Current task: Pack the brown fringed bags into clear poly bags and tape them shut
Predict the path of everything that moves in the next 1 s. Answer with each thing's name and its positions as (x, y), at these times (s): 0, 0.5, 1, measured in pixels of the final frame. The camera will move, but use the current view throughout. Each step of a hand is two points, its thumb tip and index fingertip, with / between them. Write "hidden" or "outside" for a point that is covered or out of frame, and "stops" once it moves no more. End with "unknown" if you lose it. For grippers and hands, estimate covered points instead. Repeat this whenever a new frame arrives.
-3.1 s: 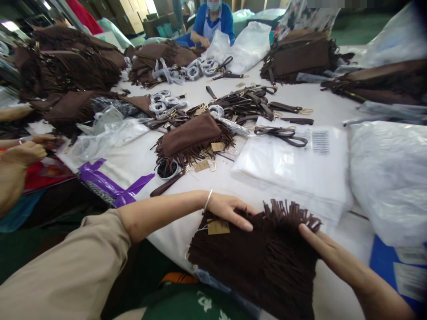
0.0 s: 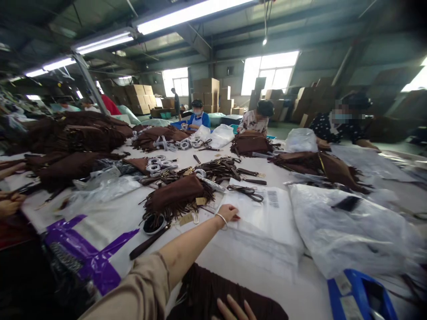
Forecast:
clear poly bag: (262, 218) (255, 223) (258, 229)
left hand: (241, 210)/(240, 212) (245, 224)/(245, 228) (245, 239)/(245, 232)

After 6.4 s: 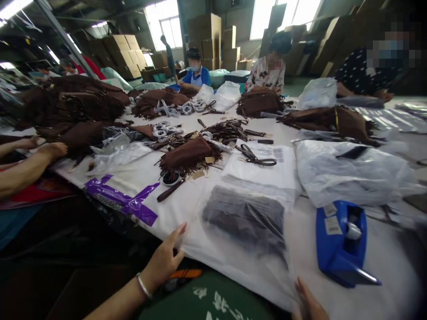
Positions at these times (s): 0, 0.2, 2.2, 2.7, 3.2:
left hand: (183, 247)/(188, 225) (189, 256)/(211, 250) unknown

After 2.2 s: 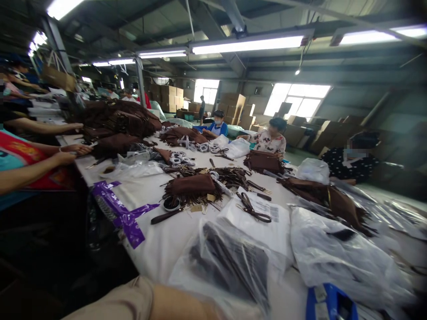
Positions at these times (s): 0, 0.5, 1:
clear poly bag: hidden (223, 292) (232, 282)

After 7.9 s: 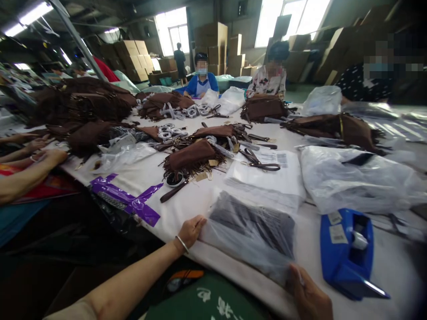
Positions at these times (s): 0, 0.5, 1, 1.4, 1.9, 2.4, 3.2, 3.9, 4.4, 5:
brown fringed bag: (252, 229) (251, 234) (254, 228) (251, 225) (250, 225) (252, 229) (249, 226) (248, 227) (247, 227) (247, 221)
clear poly bag: (250, 236) (249, 237) (255, 235) (252, 231) (251, 231) (252, 235) (249, 232) (246, 233) (247, 232) (247, 226)
left hand: (203, 220)/(203, 229) (209, 220)/(209, 211) (246, 234)/(242, 232) (246, 232)/(241, 231) (246, 232)/(241, 231) (246, 233)/(241, 231) (245, 234)/(241, 232) (243, 229)/(237, 229) (242, 230)/(237, 230) (244, 230)/(247, 223)
right hand: (290, 274)/(288, 268) (291, 265)/(285, 265) (319, 279)/(317, 284) (389, 283)/(370, 274) (393, 286)/(385, 274) (367, 302)/(375, 288) (268, 233)/(272, 211) (264, 239)/(271, 247) (277, 222)/(285, 229) (269, 262)/(266, 235)

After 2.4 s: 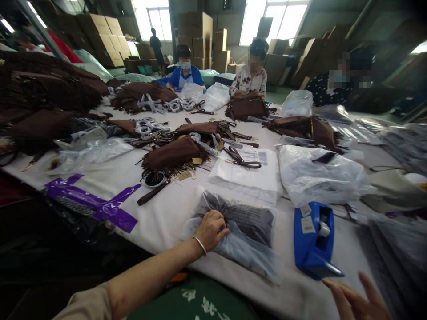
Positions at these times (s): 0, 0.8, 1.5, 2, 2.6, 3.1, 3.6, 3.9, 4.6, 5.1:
brown fringed bag: (235, 227) (232, 224) (231, 225) (231, 224) (230, 219) stops
clear poly bag: (235, 233) (232, 230) (230, 231) (230, 230) (230, 225) stops
strip of clear tape: hidden hidden hidden hidden hidden (226, 231) (226, 243) (223, 243) (220, 240) (205, 219)
left hand: (229, 231)/(225, 230) (228, 232)/(225, 230) (226, 227)/(220, 227) (225, 228)/(220, 229) (227, 228)/(230, 221) (224, 228)/(220, 235) (227, 246)/(225, 250) (220, 245)/(219, 249) (215, 243)/(217, 235) (202, 221)/(197, 222)
right hand: (329, 281)/(335, 267) (250, 229)/(253, 208) (245, 236)/(252, 242) (258, 217)/(264, 224) (250, 258)/(248, 232) (231, 252)/(227, 232) (228, 251)/(225, 246) (228, 244)/(224, 245) (226, 239)/(225, 239) (210, 220)/(214, 222)

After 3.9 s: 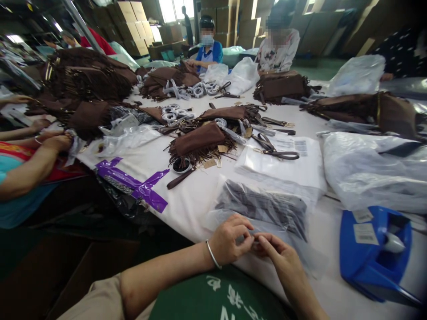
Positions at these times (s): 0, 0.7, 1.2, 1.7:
strip of clear tape: (254, 237) (250, 233) (233, 209) (233, 207)
left hand: (252, 239)/(250, 243) (247, 236)/(248, 229) (229, 210)/(224, 210) (229, 212)/(224, 212)
right hand: (261, 239)/(254, 239) (257, 233)/(255, 233) (239, 211)/(242, 214) (240, 209)/(242, 197)

